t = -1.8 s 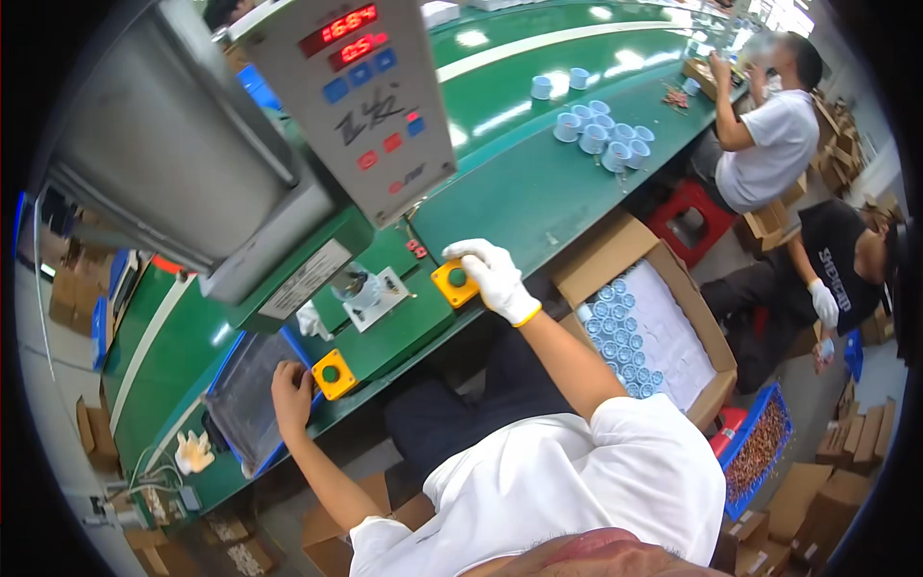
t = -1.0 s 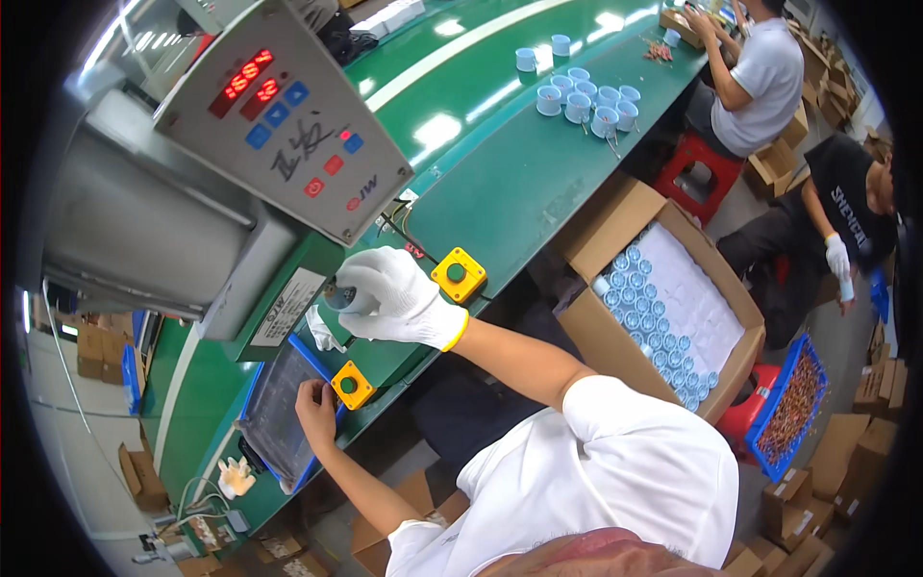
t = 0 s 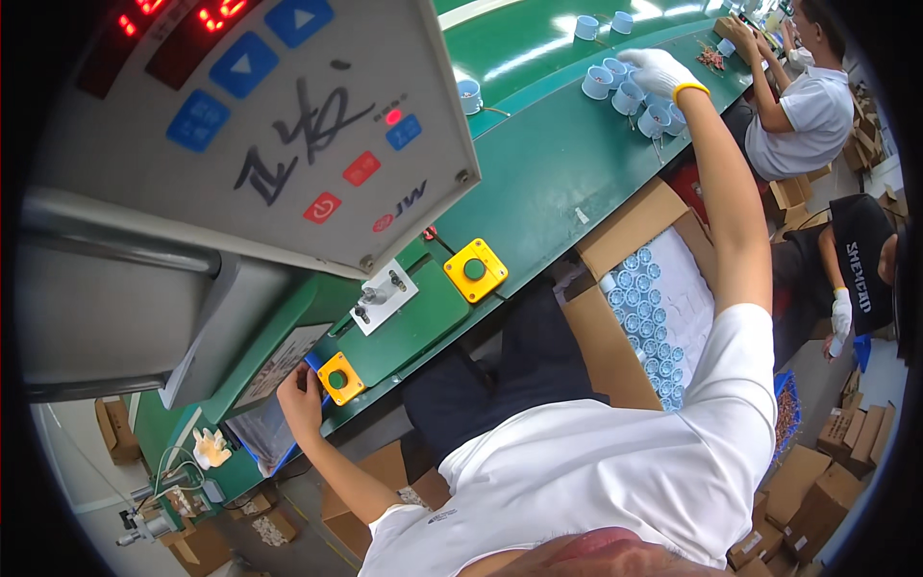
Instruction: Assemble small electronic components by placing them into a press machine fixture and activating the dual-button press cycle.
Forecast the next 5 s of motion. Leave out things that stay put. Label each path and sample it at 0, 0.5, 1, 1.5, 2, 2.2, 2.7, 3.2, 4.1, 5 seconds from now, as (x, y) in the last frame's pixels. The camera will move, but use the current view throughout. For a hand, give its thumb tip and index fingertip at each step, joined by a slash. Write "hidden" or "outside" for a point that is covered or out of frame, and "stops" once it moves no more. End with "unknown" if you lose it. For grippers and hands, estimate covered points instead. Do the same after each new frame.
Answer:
bunch of five light blue cups: (613, 82) (613, 85) (524, 146) stops
small bunch of light blue cups: (662, 117) (662, 117) (662, 117) (662, 117) (658, 111) (657, 110) (660, 111) (573, 191) (536, 202) (536, 202)
light blue plastic cup with wire: hidden hidden hidden hidden hidden hidden hidden hidden (578, 108) (364, 291)
right hand: (637, 71)/(616, 54) (615, 80)/(616, 84) (535, 159)/(518, 155) (664, 94)/(659, 80) (664, 106)/(663, 91) (658, 104)/(660, 93) (663, 102)/(660, 96) (577, 168)/(585, 160) (582, 100)/(576, 87) (355, 316)/(357, 253)

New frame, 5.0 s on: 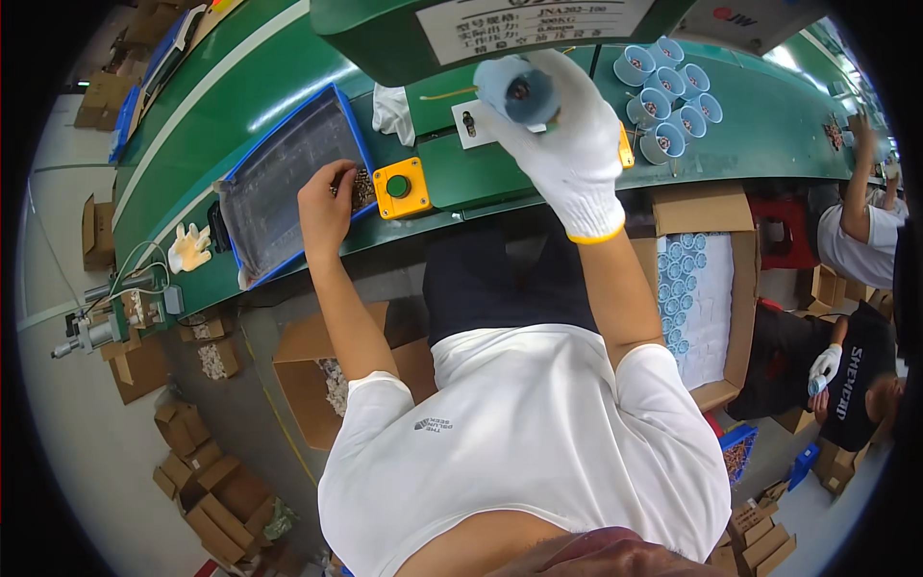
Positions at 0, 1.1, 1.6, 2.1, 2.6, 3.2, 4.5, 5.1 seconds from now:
light blue plastic cup with wire: (515, 91) (492, 95) stops
left hand: (351, 172)/(349, 164) (389, 189)/(388, 183) (404, 193)/(403, 186) (445, 156)/(430, 162) (430, 162)/(425, 154) (469, 100)/(457, 87) (316, 230)/(306, 234) (331, 206)/(330, 201)
right hand: (481, 114)/(525, 54) (469, 110)/(498, 75) (601, 148)/(607, 132) (600, 143)/(599, 122) (601, 146)/(598, 127) (601, 150)/(601, 130) (623, 149)/(621, 122) (636, 149)/(634, 123)

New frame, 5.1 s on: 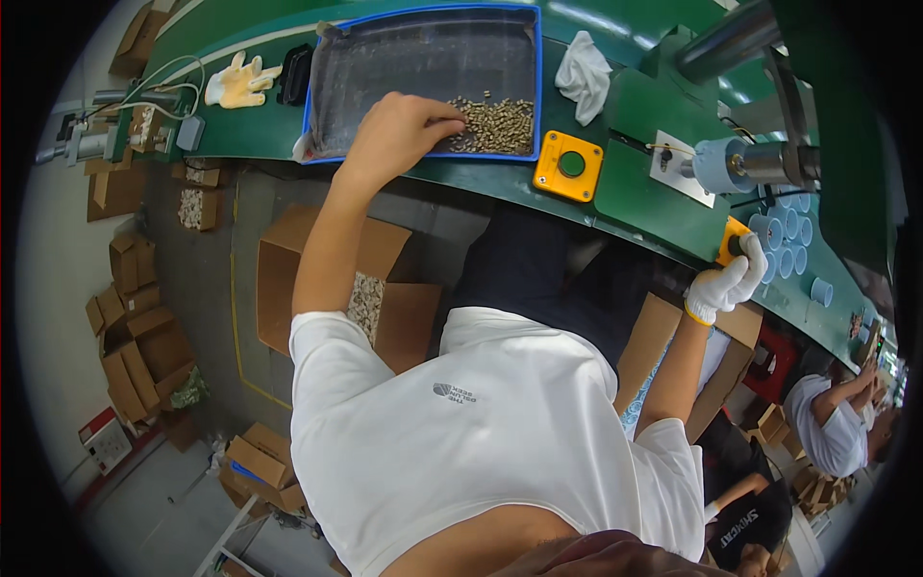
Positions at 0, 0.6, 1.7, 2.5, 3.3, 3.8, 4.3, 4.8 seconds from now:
light blue plastic cup with wire: (720, 166) (737, 164) hidden hidden hidden hidden (887, 291) (887, 291)
light blue plastic cup with wire: (769, 265) (769, 265) (761, 272) (729, 169) stops
left hand: (459, 124)/(456, 117) (476, 88)/(475, 80) (513, 115)/(505, 115) (487, 111)/(475, 113) (488, 113)/(476, 114) (534, 165)/(533, 159) (589, 126)/(581, 121) (578, 122)/(571, 117)
right hand: (744, 259)/(752, 236) (692, 169)/(752, 142) (749, 275)/(759, 276) (687, 164)/(740, 146) (685, 156)/(736, 135) (723, 249)/(735, 243) (730, 245)/(742, 236) (728, 241)/(734, 228)

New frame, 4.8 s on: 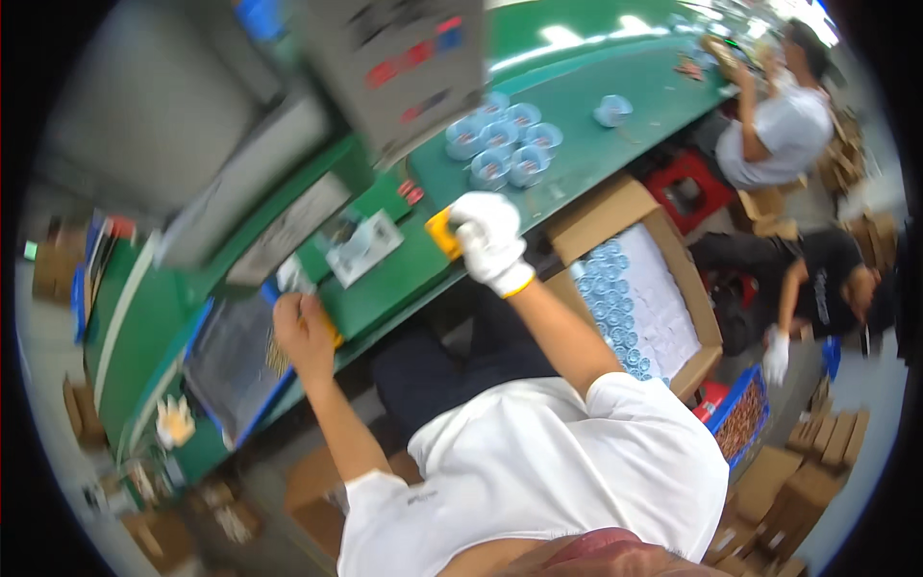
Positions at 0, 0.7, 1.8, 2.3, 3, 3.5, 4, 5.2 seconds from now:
light blue plastic cup with wire: (346, 235) (346, 235) (346, 235) (346, 235) (346, 235) (346, 235) (342, 224) (463, 80)
light blue plastic cup with wire: (613, 111) (613, 111) (613, 111) (613, 111) (613, 111) (613, 111) (613, 111) (584, 87)
left hand: (308, 297)/(306, 296) (339, 224)/(326, 216) (341, 230)/(332, 222) (323, 327)/(311, 327) (286, 322)/(275, 305) (286, 319)/(282, 316) (281, 304)/(279, 303) (277, 312)/(274, 307)
right hand: (457, 229)/(454, 216) (472, 219)/(465, 206) (463, 228)/(456, 215) (455, 250)/(460, 242) (455, 236)/(454, 216) (460, 223)/(456, 215) (345, 259)/(366, 180) (569, 80)/(573, 72)

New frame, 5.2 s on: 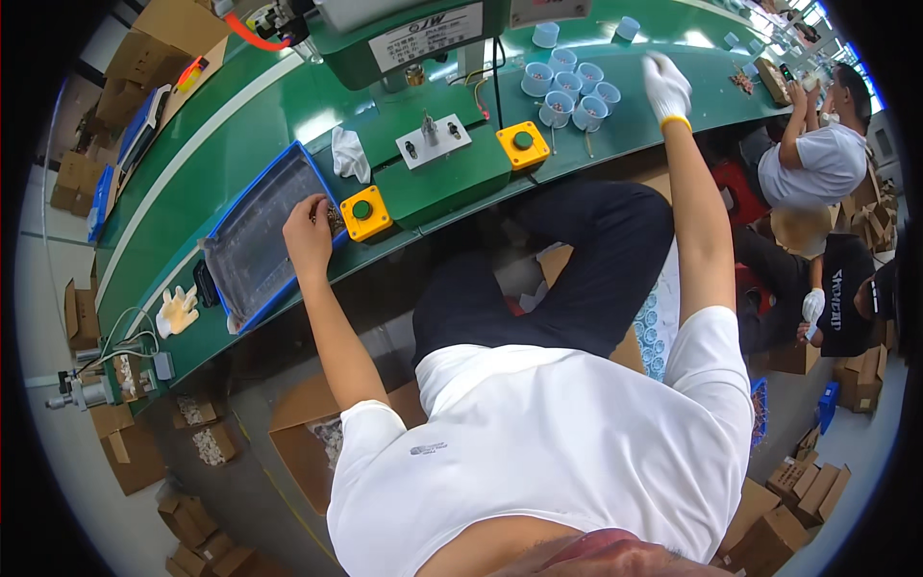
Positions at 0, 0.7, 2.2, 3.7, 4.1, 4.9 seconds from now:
light blue plastic cup with wire: (652, 66) (660, 66) (431, 115) stops
left hand: (323, 200)/(320, 195) (323, 203)/(321, 199) (343, 200)/(341, 204) (384, 175)/(378, 169) (413, 110)/(401, 111) (432, 115)/(421, 110)
right hand: (640, 56)/(645, 52) (654, 72)/(664, 76) (437, 131)/(452, 98) (547, 127)/(539, 116) stops

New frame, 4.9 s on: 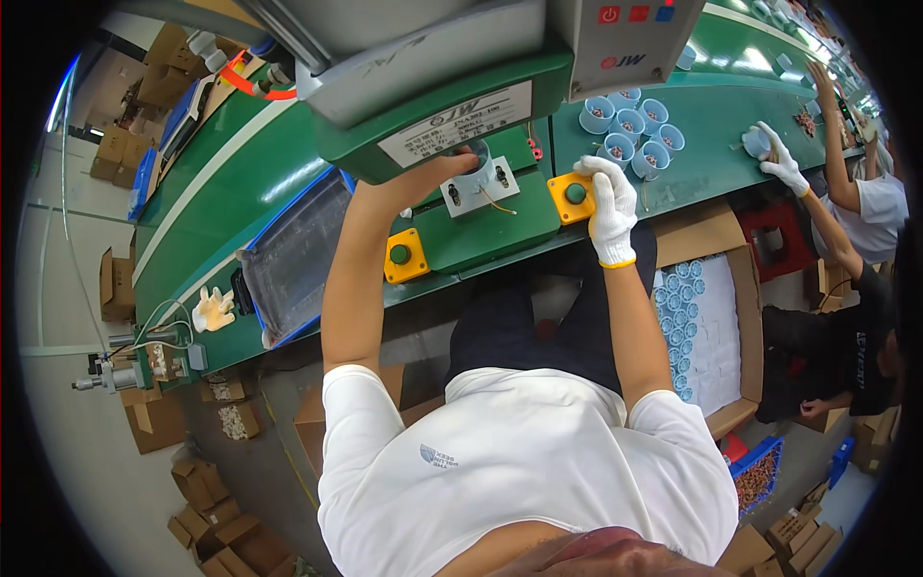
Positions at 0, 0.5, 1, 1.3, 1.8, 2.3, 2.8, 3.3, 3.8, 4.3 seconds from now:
light blue plastic cup with wire: (617, 150) (617, 150) (617, 150) (617, 150) (617, 150) (617, 150) (617, 150) (621, 153) (471, 159) (476, 163)
left hand: (474, 160)/(463, 150) (405, 252)/(397, 248) (358, 237)/(354, 224) (361, 242)/(359, 225) (367, 248)/(364, 243) (369, 245)/(365, 242) (373, 246)/(369, 242) (371, 247)/(368, 242) (363, 241)/(360, 236) (361, 240)/(361, 234)
right hand: (595, 173)/(586, 159) (577, 204)/(575, 199) (569, 197)/(571, 178) (572, 196)/(571, 183) (573, 193)/(573, 179) (446, 172)/(466, 126) (557, 71)/(565, 62) (619, 167)/(627, 160) (464, 184)/(479, 131) (463, 178)/(477, 130)

